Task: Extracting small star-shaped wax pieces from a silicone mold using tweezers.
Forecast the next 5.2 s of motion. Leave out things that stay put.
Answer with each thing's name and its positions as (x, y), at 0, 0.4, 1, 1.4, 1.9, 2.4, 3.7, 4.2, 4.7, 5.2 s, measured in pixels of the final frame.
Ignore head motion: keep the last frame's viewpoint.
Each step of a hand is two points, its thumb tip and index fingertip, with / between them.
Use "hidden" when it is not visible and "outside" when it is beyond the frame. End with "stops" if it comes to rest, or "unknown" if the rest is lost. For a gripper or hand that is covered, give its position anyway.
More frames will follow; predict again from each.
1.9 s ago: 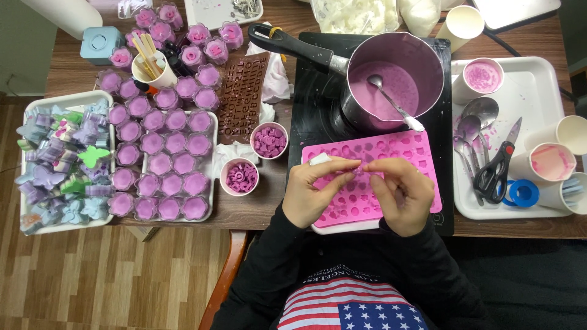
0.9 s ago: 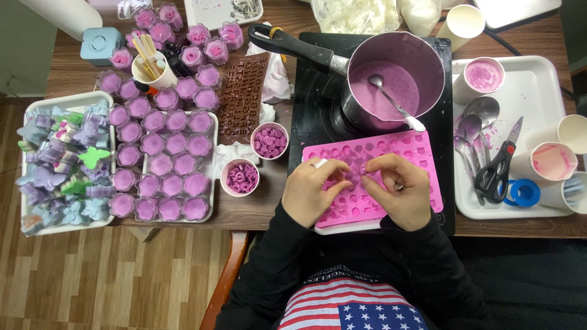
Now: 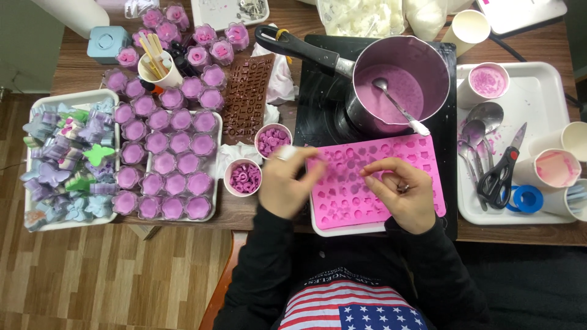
metal tweezers: (403, 188) (403, 189) (407, 188) (379, 187) (375, 182) (369, 198) (393, 185) (395, 188) (404, 188) (394, 186)
small purple wax piece: (322, 159) (273, 143) hidden hidden hidden hidden hidden hidden hidden hidden
small purple wax piece: hidden hidden hidden hidden hidden (346, 170) (362, 177) (361, 179) (360, 178) (341, 166)
left hand: (323, 166)/(318, 153) (275, 147)/(268, 138) (273, 135)/(272, 131) (320, 168)/(305, 153) (331, 162)/(322, 156) (339, 171)/(314, 144) (361, 187)/(363, 167) (359, 188)/(357, 172) (356, 187)/(355, 170) (345, 180)/(341, 157)
right hand: (367, 181)/(366, 170) (368, 180)/(368, 170) (375, 177)/(373, 168) (365, 171)/(367, 162) (361, 166)/(366, 158) (347, 182)/(350, 164) (369, 177)/(363, 179) (371, 182)/(363, 176) (375, 182)/(369, 177) (362, 190)/(365, 182)

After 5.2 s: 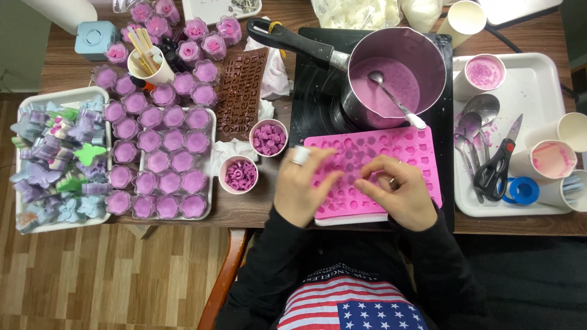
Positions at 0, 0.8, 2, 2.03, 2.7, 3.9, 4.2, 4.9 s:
pink silicone mold: (371, 173) (374, 173) (369, 171) (369, 171) (370, 172) (368, 172) (366, 169) (362, 163)
metal tweezers: (392, 182) (367, 209) (372, 173) (371, 173) (374, 176) (372, 177) (386, 176) (372, 204)
left hand: (342, 177)/(337, 154) (322, 154)/(309, 132) (320, 136)/(315, 134) (322, 137)/(315, 135) (343, 157)/(324, 136) (341, 155)/(320, 134) (339, 152)/(319, 133) (334, 145)/(318, 128)
right hand: (360, 187)/(362, 178) (350, 215)/(348, 206) (356, 166)/(357, 146) (355, 166)/(357, 146) (352, 167)/(357, 147) (354, 163)/(358, 152) (360, 171)/(364, 163) (356, 210)/(355, 196)

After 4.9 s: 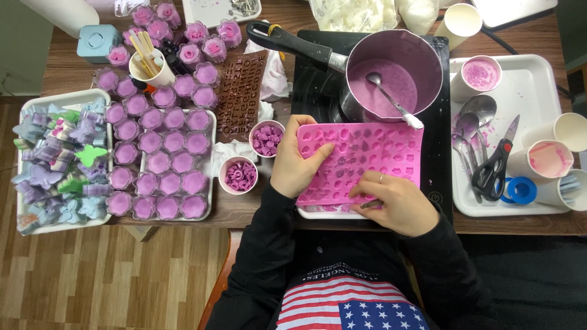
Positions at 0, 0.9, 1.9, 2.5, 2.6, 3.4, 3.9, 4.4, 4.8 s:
metal tweezers: (371, 204) (367, 188) (366, 190) (370, 191) (369, 191) (395, 184) (398, 180) (389, 188) (376, 209)
small purple wax piece: hidden (343, 158) (342, 158) (342, 156) (342, 157) (364, 166) (367, 170) (359, 195) (354, 213)
left hand: (333, 146)/(317, 128) (335, 149)/(320, 131) (334, 147)/(316, 130) (333, 148)/(315, 130) (333, 147)/(315, 129) (329, 153)/(315, 125) (359, 182)/(371, 161) (354, 180)/(344, 170) (352, 181)/(344, 173)
right hand: (354, 210)/(354, 197) (345, 173)/(347, 155) (346, 171)/(346, 158) (348, 171)/(348, 155) (346, 172)/(346, 156) (362, 170)/(370, 160) (365, 178)/(365, 167) (367, 188)/(362, 179) (385, 212)/(354, 215)

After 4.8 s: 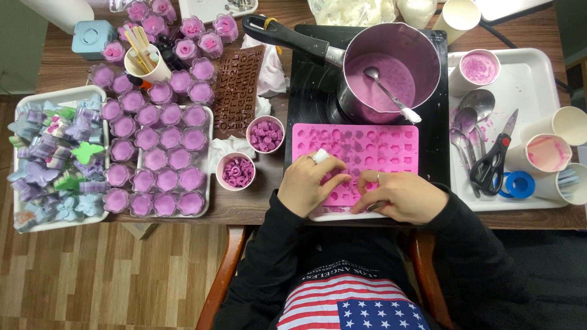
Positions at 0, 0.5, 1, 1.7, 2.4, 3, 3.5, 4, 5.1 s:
metal tweezers: (374, 206) (388, 192) (395, 183) (382, 194) (396, 188) (369, 186) (365, 186) (366, 184) (376, 179)
small purple wax piece: (352, 210) (357, 190) (355, 166) (344, 172) (264, 135) hidden hidden hidden hidden
left hand: (349, 178)/(341, 170) (350, 180)/(342, 169) (343, 177)/(348, 164) (345, 184)/(346, 164) (268, 142)/(260, 129) (308, 162)/(298, 157) (318, 158)/(308, 151) (327, 175)/(306, 150) (316, 178)/(296, 152)
right hand: (383, 209)/(352, 212) (364, 199)/(358, 184) (362, 174)/(358, 156) (353, 177)/(348, 168) (364, 175)/(366, 158) (353, 182)/(350, 164) (343, 183)/(344, 163) (342, 182)/(345, 160) (345, 174)/(347, 158)

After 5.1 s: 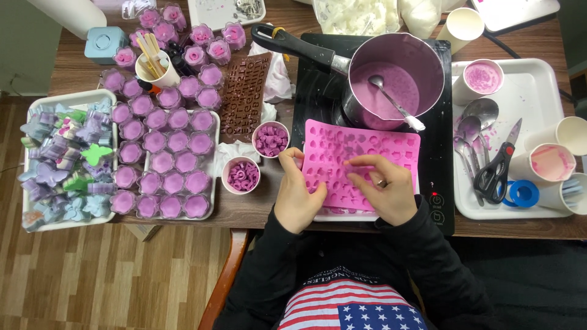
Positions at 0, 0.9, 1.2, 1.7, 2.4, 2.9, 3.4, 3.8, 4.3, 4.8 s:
metal tweezers: (381, 183) (402, 183) (398, 187) (396, 190) hidden hidden (392, 172) (383, 174) stops
small purple wax piece: (348, 167) (357, 181) (354, 183) (351, 181) (270, 138) hidden hidden hidden hidden hidden
left hand: (320, 182)/(302, 155) (358, 191)/(357, 169) (357, 192)/(351, 178) (355, 190)/(348, 177) (272, 146)/(262, 133) (321, 155)/(299, 119) (318, 155)/(297, 123) (347, 149)/(343, 136) (354, 148)/(355, 136) (356, 152)/(351, 128)
right hand: (350, 178)/(352, 162) (366, 183)/(361, 175) (363, 188)/(357, 176) (359, 184)/(358, 179) (373, 178)/(371, 168) (378, 178)/(376, 163) (370, 171)/(370, 148) (366, 165)/(366, 148) (359, 163)/(362, 145) (361, 162)/(366, 146)

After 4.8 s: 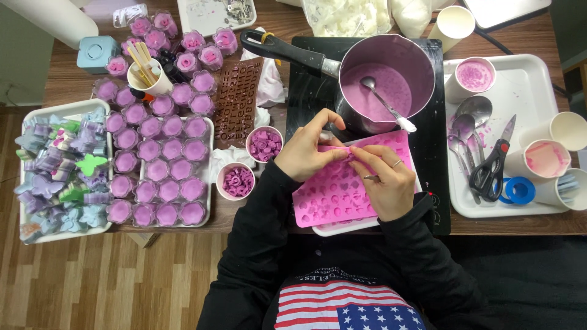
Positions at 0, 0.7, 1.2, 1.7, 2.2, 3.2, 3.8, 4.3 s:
metal tweezers: (371, 178) (382, 175) (388, 177) (397, 179) (391, 182) (407, 178) (391, 180) (378, 177)
small purple wax piece: (349, 154) (357, 157) (357, 170) (353, 180) (353, 182) (263, 140) hidden hidden
left hand: (346, 154)/(340, 130) (338, 151)/(336, 144) (350, 185)/(353, 159) (350, 190)/(352, 172) (351, 193)/(354, 171) (264, 148)/(258, 127) (326, 155)/(313, 133) (338, 152)/(334, 144)
right hand: (352, 163)/(355, 147) (360, 163)/(360, 154) (364, 176)/(359, 176) (371, 176)/(361, 176) (360, 186)/(354, 179) (377, 176)/(372, 173) (362, 181)/(358, 169) (353, 176)/(359, 161)

